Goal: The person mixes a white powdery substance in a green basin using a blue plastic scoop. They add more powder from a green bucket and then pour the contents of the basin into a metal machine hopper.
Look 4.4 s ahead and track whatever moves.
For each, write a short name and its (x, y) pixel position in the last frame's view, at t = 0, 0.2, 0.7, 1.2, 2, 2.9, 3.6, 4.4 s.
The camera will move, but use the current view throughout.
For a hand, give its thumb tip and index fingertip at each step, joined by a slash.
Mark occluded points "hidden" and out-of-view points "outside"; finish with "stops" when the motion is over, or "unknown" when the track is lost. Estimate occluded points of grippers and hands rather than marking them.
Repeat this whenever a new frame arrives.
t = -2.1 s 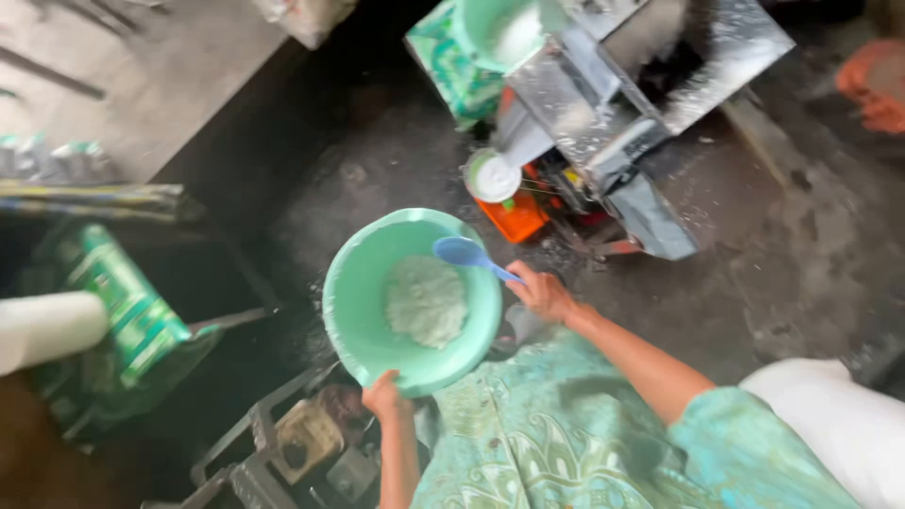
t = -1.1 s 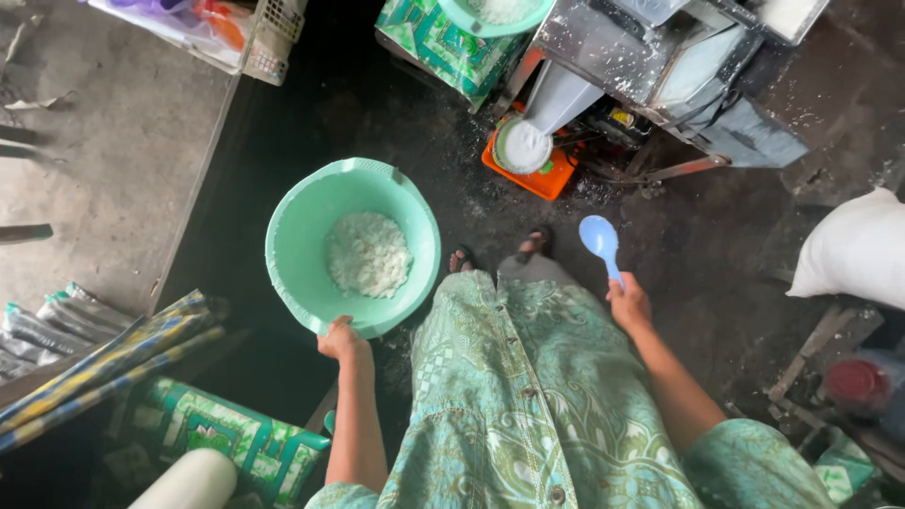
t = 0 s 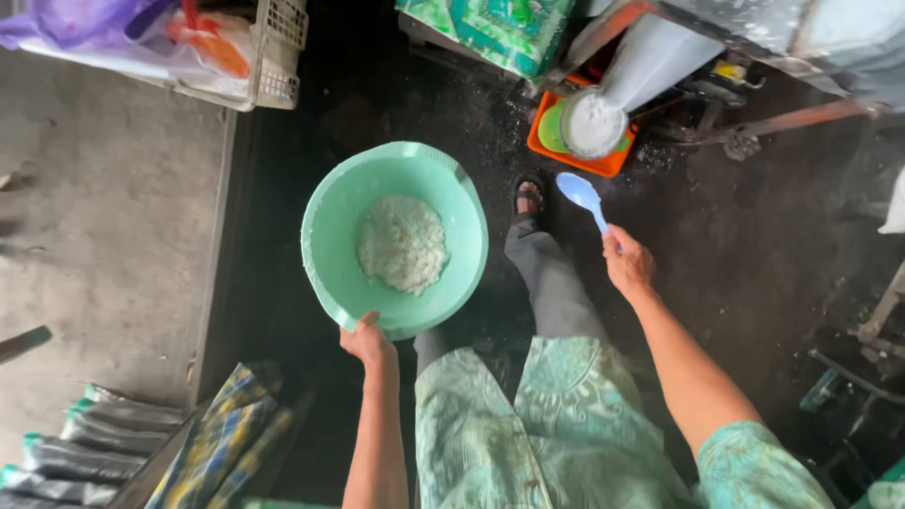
green plastic basin: (394, 240) (401, 207) (382, 109) (386, 103) (375, 105) (389, 90) (388, 89) (382, 88)
blue plastic scoop: (585, 199) (525, 161) (466, 84) (472, 107) (613, 137) (588, 130) (598, 140) (602, 127)
left hand: (382, 308)/(354, 303) (393, 269)/(367, 265) (403, 176)/(379, 177) (387, 157)/(369, 153) (375, 165)/(366, 168) (381, 160)/(373, 165) stops
right hand: (610, 234)/(606, 228) (554, 189)/(547, 184) (500, 111)/(494, 106) (516, 139)/(509, 120) (617, 171)/(620, 171) (605, 163)/(605, 149) (619, 170)/(617, 159) (623, 160)/(620, 145)

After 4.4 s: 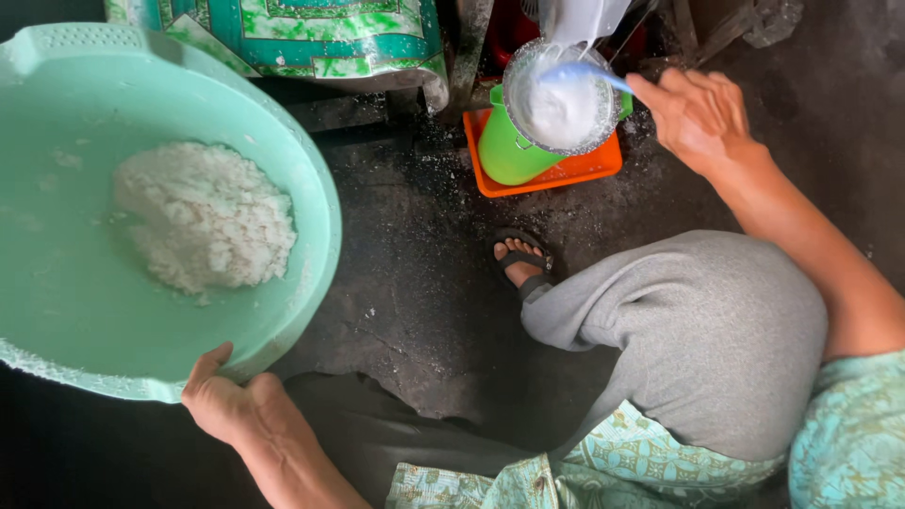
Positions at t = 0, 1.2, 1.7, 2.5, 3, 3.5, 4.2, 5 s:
green plastic basin: (150, 209) (163, 206) (162, 208) (178, 210) (204, 230) (258, 232) (227, 210) (225, 198)
blue plastic scoop: (583, 73) (568, 81) (601, 88) (582, 122) (571, 93) (322, 183) (628, 72) (601, 84)
left hand: (224, 341)/(211, 359) (224, 337)/(209, 361) (223, 340)/(206, 359) (235, 342)/(219, 352) (265, 351)/(213, 344) (277, 357)/(231, 346) (265, 334)/(215, 328) (266, 325)/(229, 329)
right hand: (655, 98)/(632, 80) (632, 107)/(618, 104) (651, 123)/(649, 119) (628, 137)/(621, 135) (626, 111)/(622, 100) (419, 143)/(374, 166) (683, 114)/(673, 92) (655, 109)/(647, 111)

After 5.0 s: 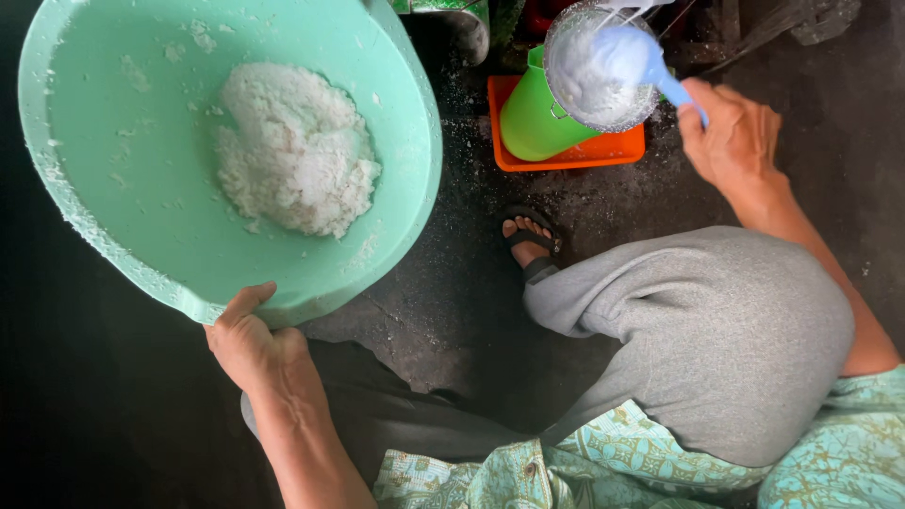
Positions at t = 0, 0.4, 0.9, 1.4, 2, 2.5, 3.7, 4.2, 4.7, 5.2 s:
green plastic basin: (232, 139) (233, 137) (254, 149) (322, 182) hidden hidden (130, 193) outside (80, 324) (146, 301)
blue plastic scoop: (643, 65) (651, 53) (615, 88) (455, 110) hidden outside (603, 61) (291, 182) (391, 181) (441, 171)
left hand: (267, 282)/(226, 283) (268, 280)/(224, 270) (277, 291)/(233, 284) (342, 344)/(288, 345) unknown
right hand: (696, 100)/(686, 101) (692, 98)/(688, 80) (675, 112)/(663, 101) (610, 107)/(562, 118) unknown

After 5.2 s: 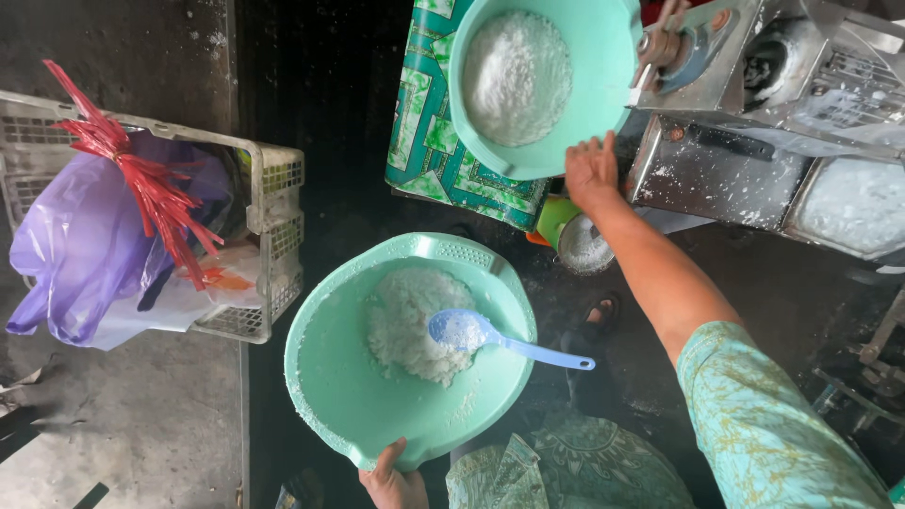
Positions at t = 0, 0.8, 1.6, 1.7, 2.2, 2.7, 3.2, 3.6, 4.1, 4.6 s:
green plastic basin: (410, 351) (566, 415) outside outside outside outside outside outside outside outside
blue plastic scoop: (495, 338) (645, 423) outside outside outside outside outside outside outside outside
green plastic basin: (543, 82) (603, 141) stops
left hand: (405, 467)/(405, 440) outside/(492, 476) outside outside outside outside outside outside outside outside
right hand: (570, 170)/(573, 158) (655, 349)/(613, 337) outside outside outside outside outside outside outside outside

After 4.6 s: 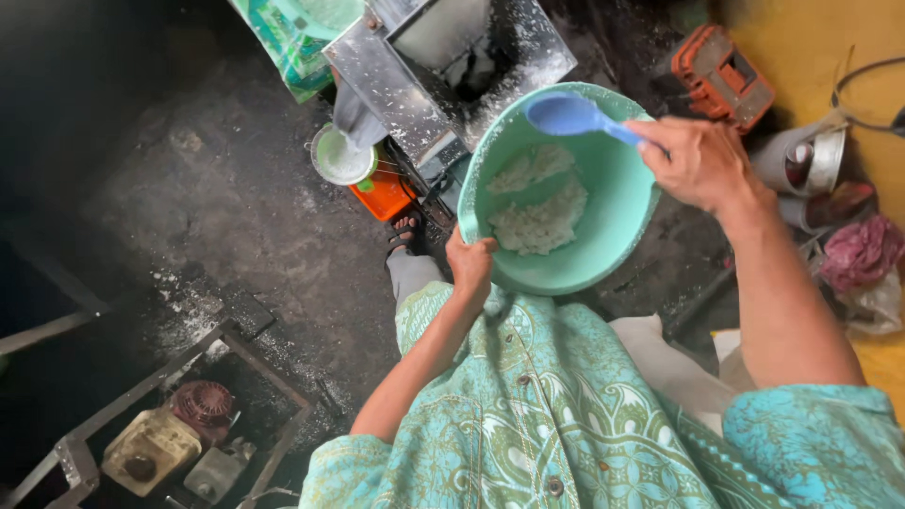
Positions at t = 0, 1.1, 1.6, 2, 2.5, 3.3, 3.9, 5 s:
green plastic basin: (560, 189) (559, 187) (565, 183) (563, 190) (564, 192) (549, 209) (544, 215) (546, 226)
blue plastic scoop: (583, 119) (604, 198) (545, 232) (569, 222) (587, 69) (494, 57) (520, 54) (617, 204)
left hand: (493, 246)/(485, 227) (488, 248)/(478, 229) (502, 253)/(492, 237) (497, 256)/(485, 239) (498, 255)/(490, 241) (488, 273)/(480, 266) (481, 275)/(474, 265) (482, 290)/(469, 272)
right hand: (647, 139)/(626, 117) (632, 229)/(634, 237) (557, 254)/(551, 243) (590, 241)/(581, 232) (615, 107)/(609, 93) (542, 76)/(536, 77) (565, 61)/(565, 61) (636, 254)/(636, 234)

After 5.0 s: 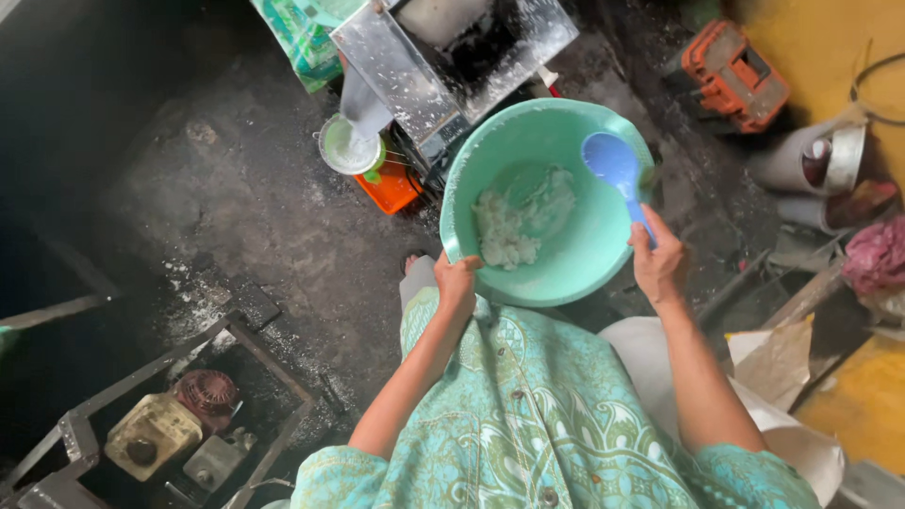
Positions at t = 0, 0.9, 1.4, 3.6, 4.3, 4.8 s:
green plastic basin: (547, 202) (457, 249) (450, 190) outside outside outside
blue plastic scoop: (619, 175) (491, 235) (468, 226) outside outside outside
left hand: (482, 267)/(469, 250) (403, 326)/(386, 308) (400, 283)/(376, 265) (357, 46)/(349, 16) (361, 22)/outside (369, 8)/outside
right hand: (639, 226)/(639, 207) (533, 282)/(523, 261) (525, 254)/(515, 240) outside outside outside

